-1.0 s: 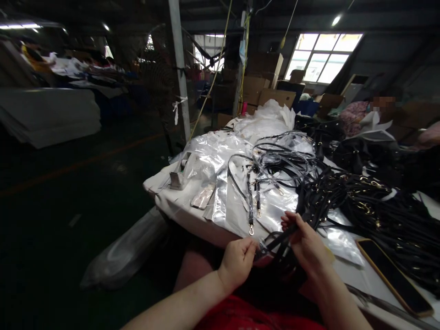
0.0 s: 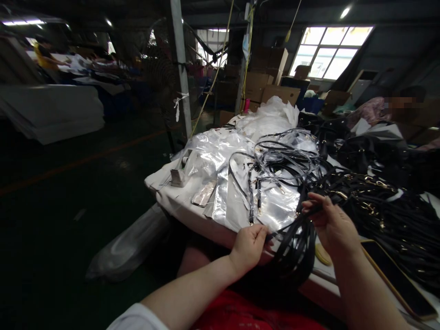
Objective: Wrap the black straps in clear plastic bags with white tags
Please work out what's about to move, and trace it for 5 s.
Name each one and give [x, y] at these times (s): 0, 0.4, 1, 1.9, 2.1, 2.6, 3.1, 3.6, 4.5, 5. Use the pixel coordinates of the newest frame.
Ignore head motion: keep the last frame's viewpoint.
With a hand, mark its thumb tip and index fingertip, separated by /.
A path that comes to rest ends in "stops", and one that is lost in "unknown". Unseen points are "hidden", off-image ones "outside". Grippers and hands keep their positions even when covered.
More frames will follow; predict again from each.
black strap with gold clasps: [296, 223] [281, 227] [297, 230] [304, 203] [324, 183] [355, 178] [345, 186] [347, 194] [424, 164] [408, 165]
clear plastic sleeve: [271, 237] [269, 235] [277, 242] [285, 235] [302, 215] [316, 196] [309, 213] [312, 226] [342, 227] [349, 224]
left hand: [268, 227]/[272, 241] [264, 228]/[266, 241] [277, 224]/[280, 243] [300, 206]/[302, 221] [322, 176]/[320, 197] [327, 177]/[320, 196] [334, 188]/[326, 206] [329, 202]/[327, 201] [385, 203]/[378, 200] [364, 205]/[373, 207]
right hand: [323, 198]/[310, 195] [297, 212]/[287, 212] [312, 196]/[295, 190] [313, 186]/[287, 179] [334, 162]/[297, 159] [402, 118]/[350, 142] [369, 130]/[331, 151] [375, 131]/[335, 152] outside/[388, 137] [423, 125]/[376, 149]

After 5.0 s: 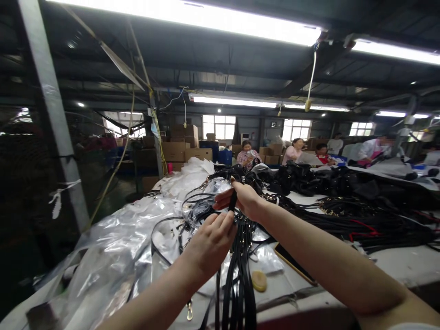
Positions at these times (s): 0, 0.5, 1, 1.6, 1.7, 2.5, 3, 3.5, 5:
black strap with gold clasps: [232, 202] [227, 220] [222, 232] [228, 218] [230, 212] [230, 211] [215, 222] [208, 247] [212, 259]
clear plastic sleeve: [225, 252] [220, 260] [218, 248] [221, 236] [222, 232] [219, 231] [211, 230] [206, 242] [212, 259]
left hand: [227, 234]/[233, 232] [222, 224]/[227, 215] [219, 222]/[209, 214] [224, 232]/[226, 249] [223, 234]/[226, 250] [218, 232]/[223, 248] [213, 233]/[218, 246] [211, 235]/[217, 252] [209, 233]/[203, 224]
right hand: [230, 181]/[216, 200] [222, 194]/[214, 207] [222, 194]/[203, 209] [228, 186]/[213, 204] [231, 182]/[214, 200] [239, 174]/[231, 179] [212, 203]/[207, 214] [206, 225]/[200, 235] [216, 222]/[211, 225]

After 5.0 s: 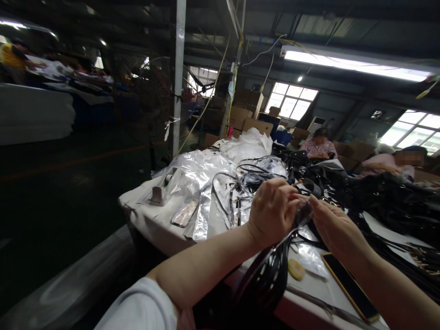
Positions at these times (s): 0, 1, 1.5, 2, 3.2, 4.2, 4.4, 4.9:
black strap with gold clasps: [292, 229] [300, 219] [224, 230] [262, 214] hidden hidden hidden hidden
clear plastic sleeve: [292, 229] [296, 225] [224, 230] [262, 214] hidden hidden hidden hidden
clear plastic sleeve: hidden hidden hidden hidden [250, 229] [245, 264] [240, 278] [247, 273]
left hand: [301, 205]/[294, 193] [329, 158]/[334, 196] [165, 128]/[179, 133] [214, 124]/[219, 129] [230, 262]/[234, 265] [242, 261]/[244, 260] [252, 254]/[249, 262] [242, 279]/[246, 284]
right hand: [307, 199]/[291, 198] [332, 164]/[303, 162] unknown

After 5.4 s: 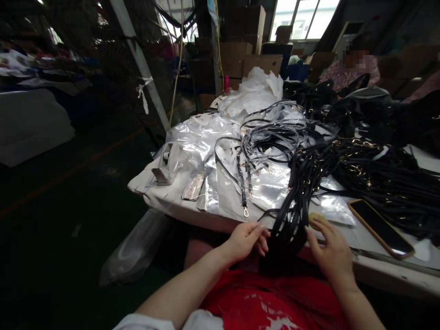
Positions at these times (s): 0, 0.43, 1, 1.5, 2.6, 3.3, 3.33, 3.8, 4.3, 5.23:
clear plastic sleeve: [260, 247] [271, 250] [271, 245] [269, 253] [259, 242] [255, 250] [256, 250] [281, 281] [266, 259] [255, 242]
black strap with gold clasps: hidden hidden hidden hidden hidden hidden hidden [293, 227] [305, 219] hidden
left hand: [266, 226]/[268, 238] [275, 240]/[276, 253] [273, 247]/[276, 259] [273, 252]/[279, 269] [260, 243]/[263, 254] [253, 256]/[254, 266] [253, 256]/[255, 265] [279, 292]/[278, 301] [265, 263]/[267, 273] [253, 246]/[255, 251]
right hand: [301, 233]/[303, 224] [294, 234]/[290, 220] [278, 244]/[285, 251] [273, 241]/[280, 254] [294, 238]/[292, 241] [263, 235]/[268, 252] [263, 236]/[269, 253] [278, 242]/[267, 239] [278, 228]/[269, 229] unknown

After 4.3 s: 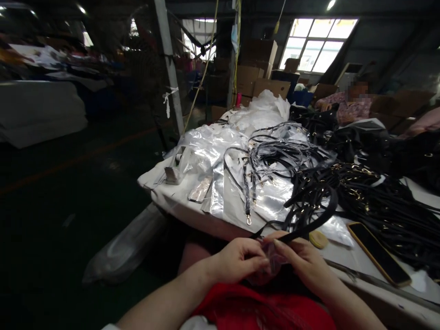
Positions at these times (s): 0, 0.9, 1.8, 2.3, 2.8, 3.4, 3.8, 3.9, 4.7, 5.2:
clear plastic sleeve: [272, 260] [259, 247] [263, 261] [273, 253] [272, 241] [264, 245] [261, 242] [259, 240] [257, 235] [259, 231]
black strap with gold clasps: [311, 226] hidden hidden hidden [316, 220] [284, 228] [272, 232] [273, 230] [271, 219] [270, 217]
left hand: [272, 263]/[272, 276] [258, 250]/[259, 257] [264, 249]/[277, 259] [269, 246]/[274, 253] [272, 233]/[276, 245] [262, 229]/[267, 238] [257, 226]/[263, 233] [256, 226]/[262, 232] [251, 224]/[254, 236] [252, 225]/[255, 236]

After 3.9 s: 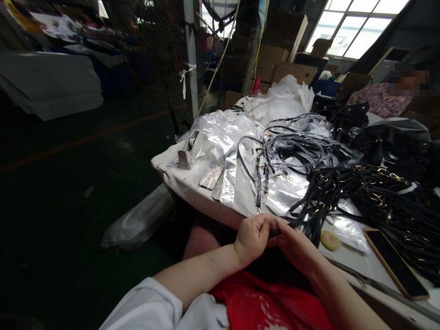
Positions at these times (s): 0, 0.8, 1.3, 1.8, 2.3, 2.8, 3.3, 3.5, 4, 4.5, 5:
clear plastic sleeve: [272, 235] [268, 228] [271, 225] [275, 228] [301, 212] [294, 228] [299, 224] [295, 225] [309, 238] [336, 221] [347, 221]
black strap with gold clasps: [289, 226] [285, 215] [283, 212] [283, 217] [311, 208] [317, 220] [312, 214] [306, 218] [329, 223] [361, 203] [369, 205]
left hand: [270, 220]/[275, 227] [263, 217]/[265, 229] [264, 219]/[265, 229] [275, 219]/[277, 227] [293, 205]/[297, 212] [286, 218]/[286, 228] [315, 225]/[307, 231] [312, 226]/[303, 233] [313, 229]/[315, 246] [352, 218]/[345, 218] [382, 247]/[348, 239]
right hand: [282, 214]/[268, 215] [298, 200]/[293, 198] [286, 205]/[283, 205] [285, 212]/[282, 209] [315, 201]/[300, 199] [339, 196]/[320, 196] [336, 190]/[321, 192] [326, 197]/[305, 200] [361, 195]/[334, 197] [398, 173]/[356, 176] [390, 182]/[346, 181]

